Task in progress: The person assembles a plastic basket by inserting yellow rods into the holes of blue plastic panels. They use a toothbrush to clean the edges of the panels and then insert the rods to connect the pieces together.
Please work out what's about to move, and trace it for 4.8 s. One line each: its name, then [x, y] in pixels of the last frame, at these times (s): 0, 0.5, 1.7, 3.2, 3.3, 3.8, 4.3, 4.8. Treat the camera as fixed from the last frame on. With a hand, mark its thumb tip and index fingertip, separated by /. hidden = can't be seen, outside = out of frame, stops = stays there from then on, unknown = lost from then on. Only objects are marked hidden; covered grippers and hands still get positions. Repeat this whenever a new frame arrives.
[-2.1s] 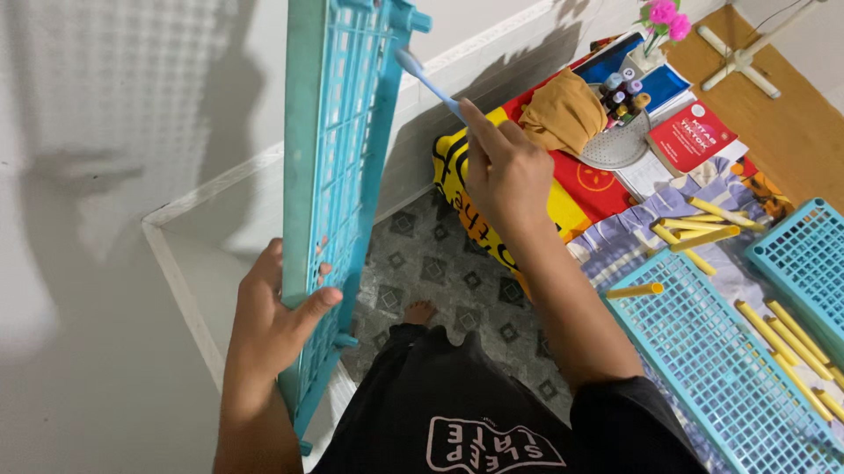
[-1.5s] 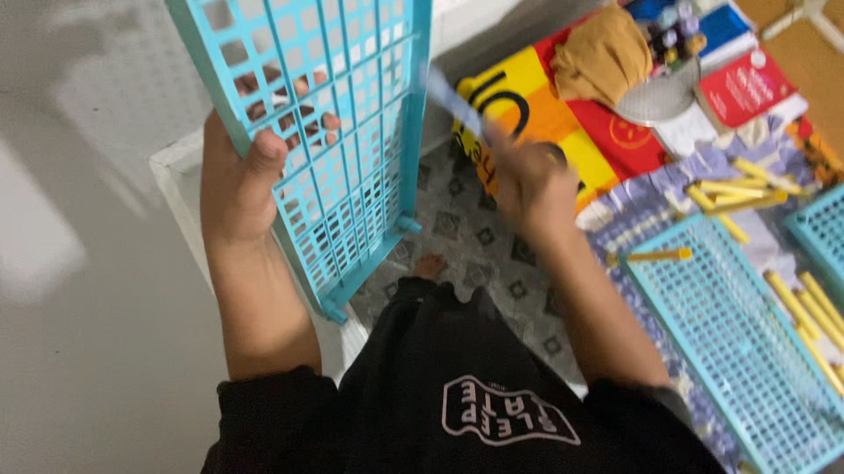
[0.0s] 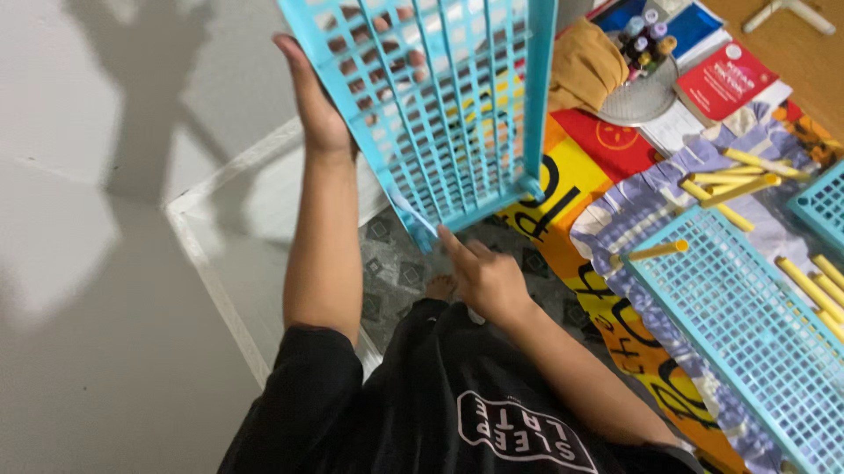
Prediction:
blue plastic grid panel: [435, 79] [426, 106] [394, 121] [470, 188] [470, 179] [481, 144] [446, 132] [413, 135]
light blue toothbrush: [433, 232] [470, 228] [493, 218] [538, 199] [528, 194] [497, 259] [517, 303] [458, 222]
left hand: [271, 39]/[367, 17] [234, 65]/[309, 56] [234, 110]/[282, 92] [462, 199]/[450, 171] [455, 191]/[450, 167] [442, 175]/[442, 156] [399, 173]/[406, 143] [371, 161]/[366, 145]
right hand: [462, 263]/[445, 226] [496, 264]/[485, 235] [492, 264]/[490, 238] [508, 228]/[500, 232] [522, 220]/[511, 222] [513, 283]/[512, 265] [530, 318]/[532, 319] [465, 258]/[466, 238]

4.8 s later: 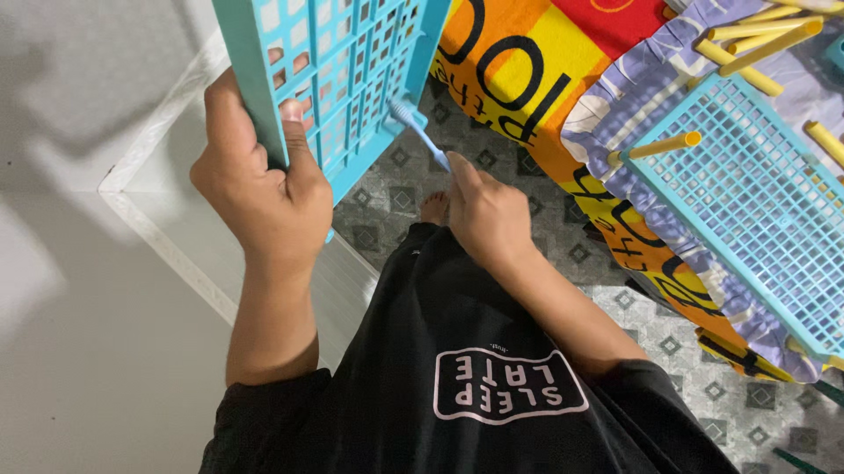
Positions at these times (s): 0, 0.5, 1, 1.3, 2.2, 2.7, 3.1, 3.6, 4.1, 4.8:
blue plastic grid panel: [336, 46] [301, 47] [330, 23] outside [564, 10] outside outside outside [390, 12] [764, 106]
light blue toothbrush: [433, 147] [419, 173] [461, 146] [443, 216] outside [606, 69] [478, 184] [461, 134] [433, 195] outside
left hand: [286, 94]/[271, 71] [242, 88]/[210, 59] [256, 51]/[202, 3] [330, 56]/[302, 17] [368, 122]/[342, 84] [443, 173]/[371, 99] [187, 37]/[162, 20] outside outside [666, 120]/[790, 77]
right hand: [445, 190]/[445, 166] [430, 213]/[420, 188] [474, 191]/[465, 161] [484, 240]/[475, 217] [671, 25]/[673, 20] [545, 63]/[535, 65] [493, 215]/[481, 224] [470, 168]/[479, 166] [449, 214]/[448, 215] [839, 454]/[815, 413]

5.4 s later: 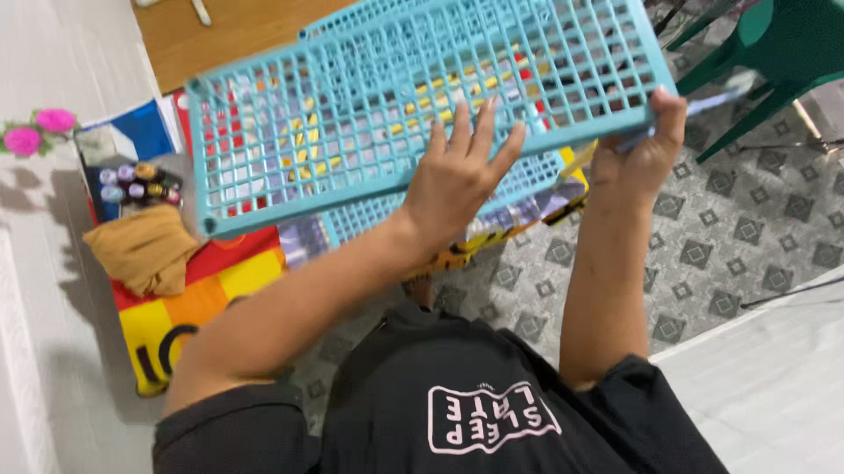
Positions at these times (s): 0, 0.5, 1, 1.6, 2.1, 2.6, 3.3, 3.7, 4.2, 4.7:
blue plastic grid panel: [422, 112] [411, 147] [387, 139] [394, 150] [392, 154] [382, 159] [409, 144] [412, 144] [413, 147] [403, 134]
light blue toothbrush: [686, 111] [662, 107] [606, 46] [590, 72] [591, 78] [578, 81] [608, 93] [613, 92] [618, 99] [429, 153]
left hand: [495, 170]/[503, 121] [233, 221]/[239, 212] [227, 236]/[229, 233] [238, 234]/[238, 228] [233, 238]/[234, 234] [231, 235]/[233, 231] [241, 216]/[255, 209] [245, 213]/[255, 210] [262, 242]/[269, 242] [366, 196]/[364, 176]
right hand: [666, 96]/[650, 86] [626, 119]/[625, 124] [576, 100]/[597, 103] [565, 115]/[584, 119] [569, 122]/[585, 127] [568, 127]/[574, 128] [581, 128]/[600, 136] [584, 129]/[601, 138] [589, 130]/[604, 137] [451, 185]/[446, 190]

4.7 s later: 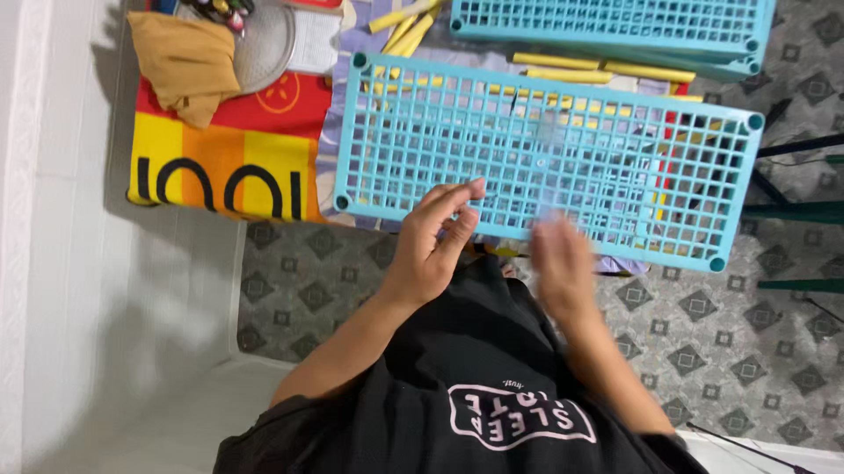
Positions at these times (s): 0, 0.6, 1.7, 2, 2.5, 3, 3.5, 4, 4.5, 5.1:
blue plastic grid panel: [542, 163] [542, 163] [542, 163] [577, 189] [558, 202] [570, 196] [563, 198] [550, 189] [558, 184] [544, 185]
light blue toothbrush: [549, 178] [257, 79] [294, 83] stops
left hand: [466, 213]/[476, 185] [263, 85]/[258, 82] [368, 118]/[357, 88] [378, 187]/[389, 173] [331, 218]/[351, 192] [343, 216]/[360, 191] [348, 227]/[361, 189] [339, 217]/[357, 195] [342, 217]/[360, 194] [350, 216]/[363, 193]
right hand: [550, 233]/[541, 232] [499, 207]/[501, 185] [650, 297]/[674, 297] [764, 314]/[766, 305] [763, 307]/[731, 274] [766, 300]/[731, 277] [762, 297]/[735, 268] [757, 292]/[732, 270] [763, 187]/[805, 153] [765, 162]/[758, 156]

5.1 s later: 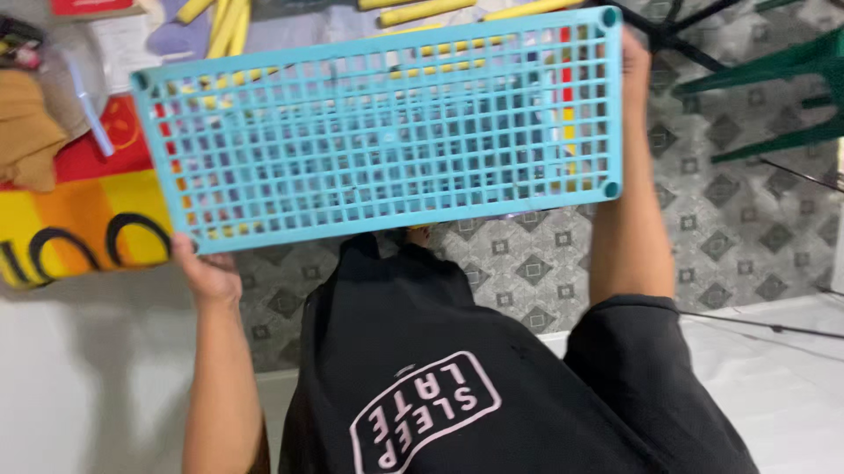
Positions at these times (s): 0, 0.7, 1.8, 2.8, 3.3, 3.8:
blue plastic grid panel: [388, 134] [420, 143] [404, 158] [411, 168] [407, 169] [419, 180]
left hand: [177, 234]/[195, 204] [118, 91]/[97, 71] [304, 65]/[287, 37] [315, 71]/[299, 50] [313, 73]/[297, 53] [316, 81]/[300, 59]
right hand: [597, 39]/[591, 33] [601, 42]/[638, 4] [734, 191]/[824, 128] [662, 141]/[724, 100] unknown

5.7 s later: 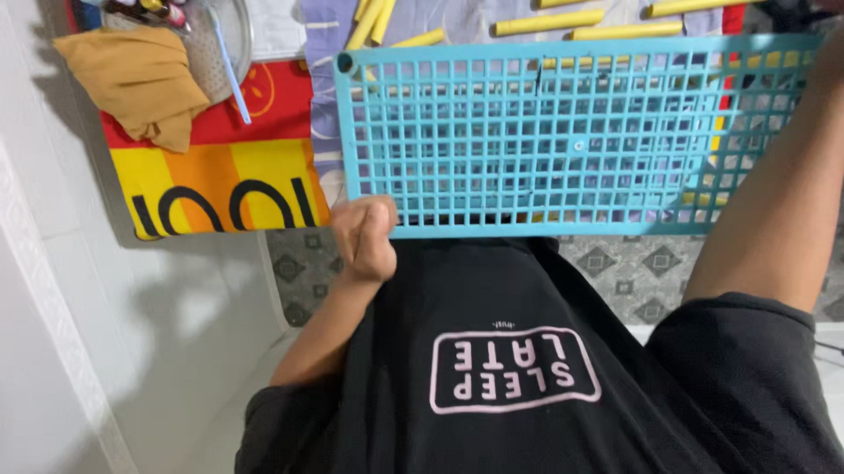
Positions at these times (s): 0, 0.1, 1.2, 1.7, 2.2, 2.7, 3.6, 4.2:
blue plastic grid panel: [578, 145] [595, 156] [561, 141] [567, 137] [519, 123] [575, 111] [633, 80] [607, 99]
left hand: [377, 213]/[378, 240] [385, 225]/[385, 250] [372, 192]/[372, 221] [397, 182]/[382, 211] [378, 91]/[367, 103] [461, 81]/[433, 36] [588, 43]/outside [568, 55]/outside

